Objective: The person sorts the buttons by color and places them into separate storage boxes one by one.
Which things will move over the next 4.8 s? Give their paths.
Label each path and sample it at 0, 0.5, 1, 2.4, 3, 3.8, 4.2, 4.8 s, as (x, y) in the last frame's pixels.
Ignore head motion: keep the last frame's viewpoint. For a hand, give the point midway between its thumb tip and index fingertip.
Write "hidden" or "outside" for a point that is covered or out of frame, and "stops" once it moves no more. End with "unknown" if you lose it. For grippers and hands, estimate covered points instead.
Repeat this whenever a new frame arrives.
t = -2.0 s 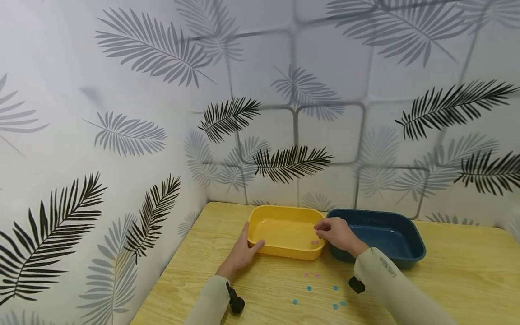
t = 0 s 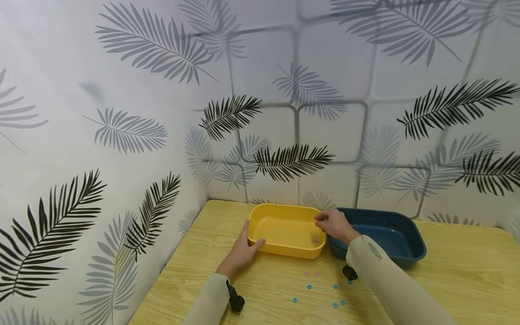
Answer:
small pink button: (316, 222) (317, 237) stops
right hand: (312, 216) (316, 227) (319, 254) (314, 266) (313, 265) (312, 266) (313, 267) (315, 262)

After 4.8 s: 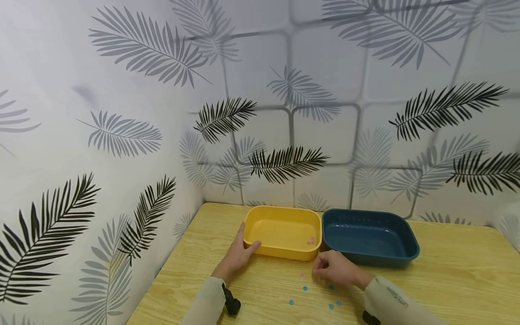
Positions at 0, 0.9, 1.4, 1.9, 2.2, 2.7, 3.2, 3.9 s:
small pink button: (314, 273) (311, 244) (309, 235) (308, 231) (308, 230) (305, 229) (295, 234) (295, 234)
right hand: (310, 263) (309, 238) (307, 229) (306, 225) (305, 224) (303, 223) (304, 222) (308, 248)

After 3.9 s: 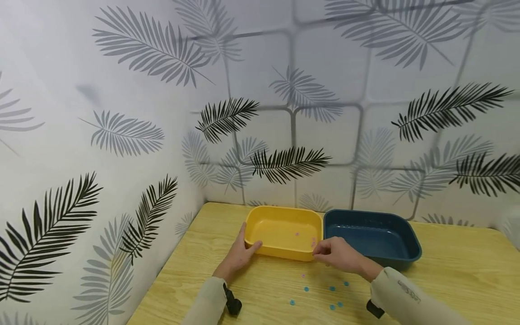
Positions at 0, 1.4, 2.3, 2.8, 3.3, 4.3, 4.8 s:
small pink button: (304, 275) (304, 275) (304, 275) (304, 275) (305, 275) (316, 263) (314, 241)
right hand: (310, 249) (300, 266) (300, 268) (300, 268) (303, 269) (312, 255) (312, 234)

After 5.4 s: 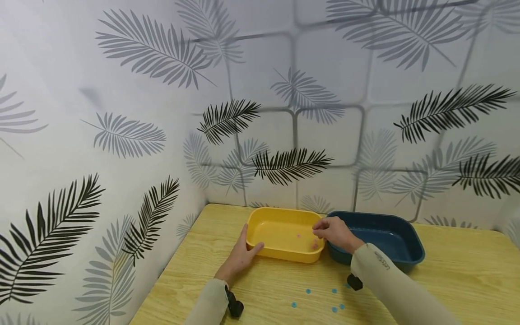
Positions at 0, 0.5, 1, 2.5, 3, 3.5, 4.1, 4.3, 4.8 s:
small pink button: (313, 230) (311, 228) (309, 243) stops
right hand: (310, 226) (308, 222) (306, 222) (397, 240) (402, 239) stops

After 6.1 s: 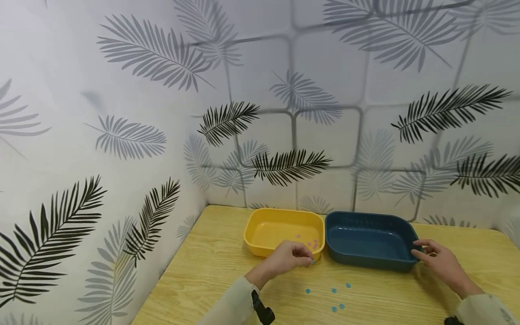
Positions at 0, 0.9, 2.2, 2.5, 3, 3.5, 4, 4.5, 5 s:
small blue button: (313, 261) (340, 227) (345, 245) stops
left hand: (310, 252) (336, 222) (328, 234) (323, 253) (309, 274) (306, 280) stops

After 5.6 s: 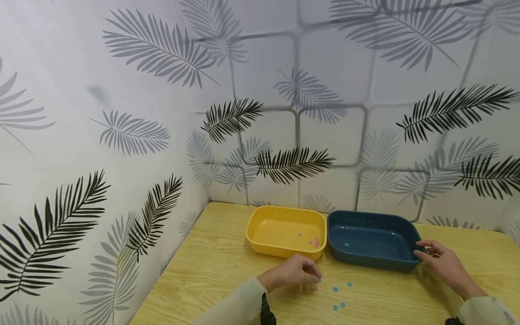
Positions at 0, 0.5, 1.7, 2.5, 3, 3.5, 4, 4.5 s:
small blue button: (319, 280) (331, 257) (344, 228) (339, 245) stops
left hand: (316, 270) (327, 249) (340, 222) (340, 220) (332, 234) (328, 268) (329, 277) (330, 278)

